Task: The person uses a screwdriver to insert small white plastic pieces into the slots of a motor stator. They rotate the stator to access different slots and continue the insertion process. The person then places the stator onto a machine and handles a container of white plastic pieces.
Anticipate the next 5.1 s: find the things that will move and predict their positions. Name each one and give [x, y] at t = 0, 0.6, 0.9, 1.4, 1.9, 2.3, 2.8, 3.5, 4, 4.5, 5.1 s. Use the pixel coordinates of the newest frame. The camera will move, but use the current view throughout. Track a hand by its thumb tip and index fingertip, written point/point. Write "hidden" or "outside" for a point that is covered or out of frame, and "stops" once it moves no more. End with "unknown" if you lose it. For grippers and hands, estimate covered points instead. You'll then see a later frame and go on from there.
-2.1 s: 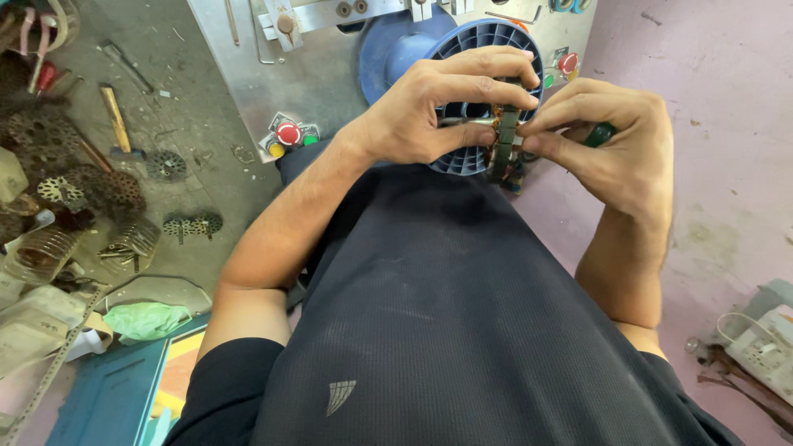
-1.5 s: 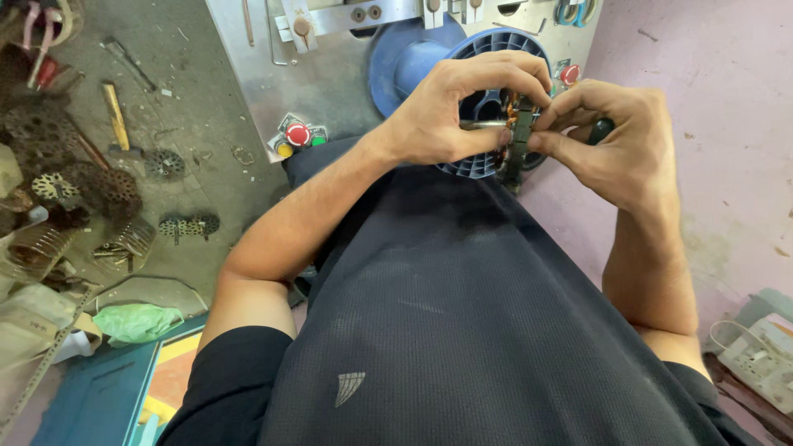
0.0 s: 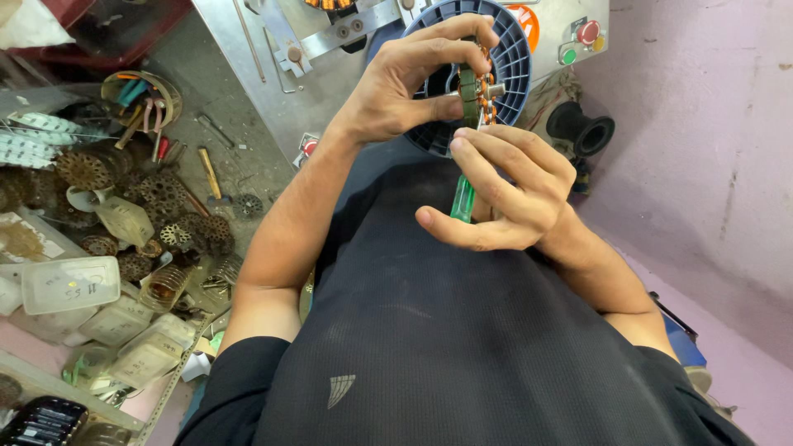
copper-wound motor stator with shaft: [475, 94] [474, 101] [469, 95] [469, 102] [466, 96] [458, 86] [468, 98] [478, 119] [461, 105] [456, 98] [448, 97]
green-handled screwdriver: [467, 183] [534, 153] [534, 99] [545, 47] [638, 10] [534, 19] [598, 59] [540, 141] [545, 146] [527, 147] [503, 148]
small white plastic piece: hidden hidden hidden hidden hidden hidden hidden hidden [484, 103] [471, 103] [459, 105]
left hand: [470, 118]/[484, 71] [464, 124]/[480, 77] [460, 115]/[479, 65] [462, 106]/[476, 72] [433, 99]/[465, 39] [416, 67]/[437, 4] [482, 97]/[480, 68] [483, 122]/[489, 110] [437, 121]/[471, 53] [445, 122]/[461, 77] [444, 115]/[460, 76]
right hand: [441, 177]/[417, 207] [496, 121]/[549, 160] [514, 98]/[584, 100] [509, 68]/[571, 27] outside [528, 22]/[530, 10] [548, 36]/[571, 27] [502, 102]/[506, 96] [489, 106]/[498, 94] [477, 106]/[485, 99] [467, 106]/[467, 101]

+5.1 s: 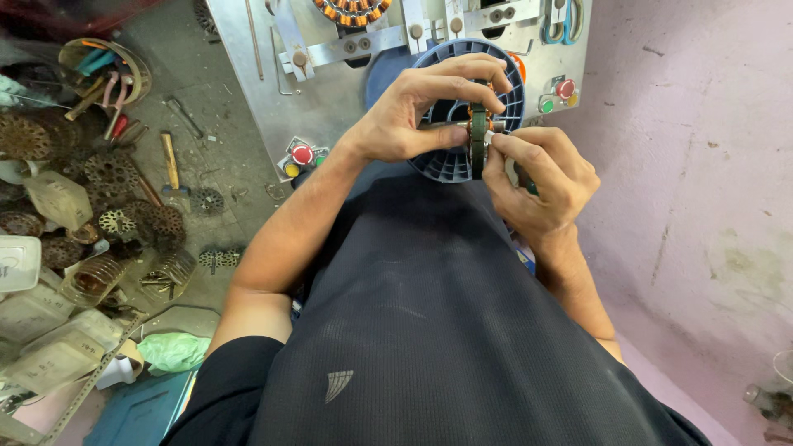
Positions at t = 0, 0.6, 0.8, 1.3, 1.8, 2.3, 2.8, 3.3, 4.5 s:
copper-wound motor stator with shaft: [480, 130] [476, 135] [475, 136] [486, 130] [475, 131] [484, 129] [490, 131] [487, 135] [509, 121]
green-handled screwdriver: [525, 181] [550, 153] [560, 140] [561, 124] [603, 113] [563, 187] [542, 157] [571, 115] [533, 84]
left hand: [472, 145]/[495, 113] [472, 145]/[492, 112] [468, 154]/[492, 111] [469, 145]/[493, 110] [484, 189]/[499, 74] [468, 147]/[496, 97] [479, 147]/[498, 111] [477, 144]/[495, 112] [483, 99]/[501, 58]
right hand: [494, 140]/[499, 136] [494, 146]/[494, 135] [499, 145]/[499, 131] [503, 136]/[509, 116] [616, 115]/[650, 97] [534, 169]/[614, 184] [521, 157]/[567, 162] [535, 122]/[603, 94] [519, 76]/[527, 75]

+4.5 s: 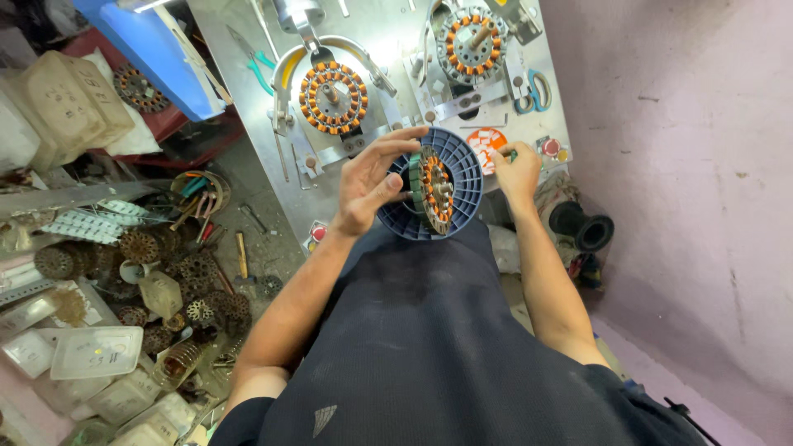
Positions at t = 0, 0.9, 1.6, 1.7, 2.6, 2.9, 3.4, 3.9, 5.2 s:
copper-wound motor stator with shaft: [432, 190] [431, 208] [434, 203] [433, 202] [425, 208] [427, 212] [427, 210] [426, 210] [445, 192]
green-handled screwdriver: [509, 155] [489, 234] [483, 236] [482, 237] [472, 205] [477, 192] [473, 188] [466, 198] [494, 248]
left hand: [402, 177]/[419, 145] [444, 221]/[444, 214] [434, 218]/[436, 183] [433, 217]/[436, 184] [421, 214]/[430, 185] [420, 219]/[429, 183] [421, 219]/[429, 185] [420, 216]/[421, 191] [442, 207]/[448, 179]
right hand: [495, 150]/[502, 149] [457, 212]/[459, 209] [447, 209]/[453, 204] [448, 209]/[453, 206] [440, 215]/[438, 202] [442, 210]/[441, 200] [440, 209]/[440, 201] [440, 214]/[442, 202] [478, 230]/[512, 257]

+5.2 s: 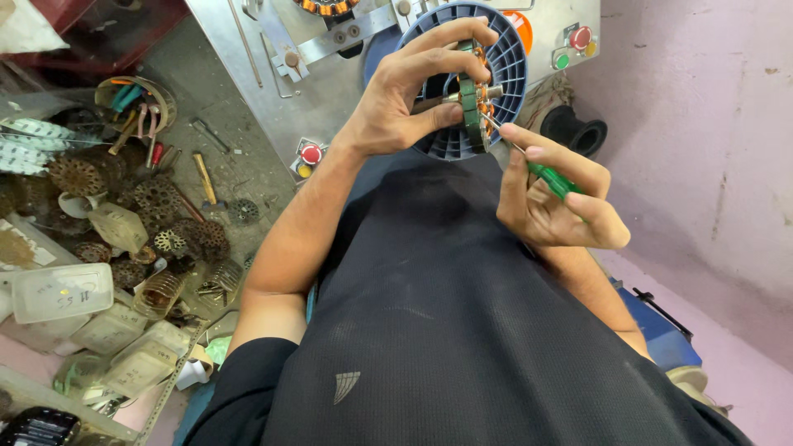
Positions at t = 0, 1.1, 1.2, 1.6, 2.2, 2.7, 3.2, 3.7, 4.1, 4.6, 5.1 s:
copper-wound motor stator with shaft: [475, 99] [473, 112] [471, 107] [467, 99] [464, 90] [478, 128] [470, 112] [456, 112] [454, 111] [450, 116] [461, 108]
green-handled screwdriver: [545, 173] [542, 71] [528, 98] [607, 20] [522, 34] [577, 147] [547, 159] [528, 160] [509, 157] [535, 119] [542, 71]
small white plastic piece: hidden hidden hidden hidden hidden [519, 105] [493, 128] [474, 119] [466, 116] [463, 120] hidden
left hand: [467, 119]/[481, 80] [461, 119]/[474, 86] [458, 120]/[476, 86] [435, 95]/[455, 35] [434, 61]/[444, 18] [508, 105]/[512, 92] [473, 139]/[473, 128] [456, 132]/[466, 77] [451, 127]/[460, 76] [447, 125]/[456, 78] [449, 131]/[462, 72]
right hand: [519, 150]/[577, 187] [517, 86]/[572, 47] [499, 97]/[549, 78] outside [512, 39]/[522, 34] [531, 96]/[539, 94] [503, 125]/[516, 110] [480, 121]/[487, 115] [471, 119]/[473, 114] [472, 122]/[465, 105] [479, 107]/[486, 89]

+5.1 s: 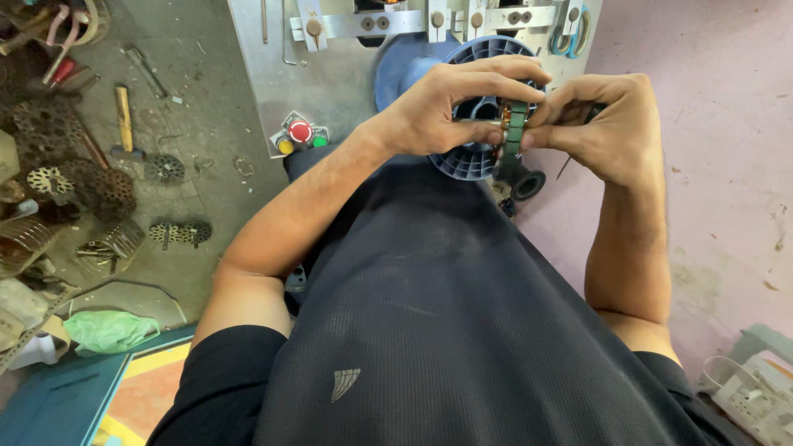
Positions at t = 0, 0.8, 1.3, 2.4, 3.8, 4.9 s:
copper-wound motor stator with shaft: [514, 129] [503, 126] [513, 127] [511, 132] [535, 136] [552, 135]
green-handled screwdriver: [591, 118] [620, 134] [579, 191] [595, 117] [553, 105] [585, 178]
left hand: [498, 147]/[536, 98] [503, 184]/[538, 88] [499, 143]/[529, 99] [499, 137]/[527, 108] [523, 120]/[544, 86] [528, 139]/[539, 102]
right hand: [526, 133]/[537, 120] [638, 135]/[656, 128] [551, 172]/[627, 196] [562, 120]/[622, 95] [547, 89]/[551, 83] [555, 136]/[565, 127]

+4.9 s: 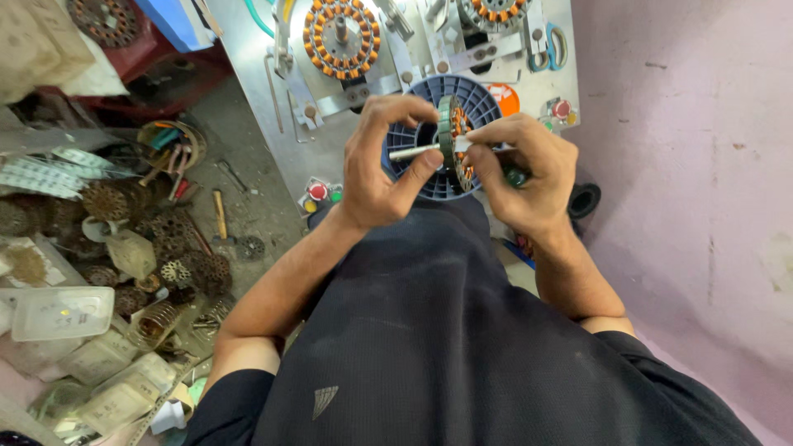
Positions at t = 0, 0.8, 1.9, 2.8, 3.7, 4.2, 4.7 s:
green-handled screwdriver: [515, 176] [508, 196] [521, 131] [570, 132] [502, 199] [527, 153] [483, 154]
left hand: [435, 152]/[424, 119] [455, 171]/[459, 137] [446, 173]/[457, 124] [466, 212]/[454, 100] [451, 169]/[464, 129] [450, 164]/[463, 131] [447, 164]/[458, 131]
right hand: [476, 144]/[477, 134] [472, 160]/[478, 155] [475, 154]/[477, 137] [576, 122]/[618, 99] [485, 182]/[521, 215] [503, 150]/[558, 140] [473, 150]/[485, 142]

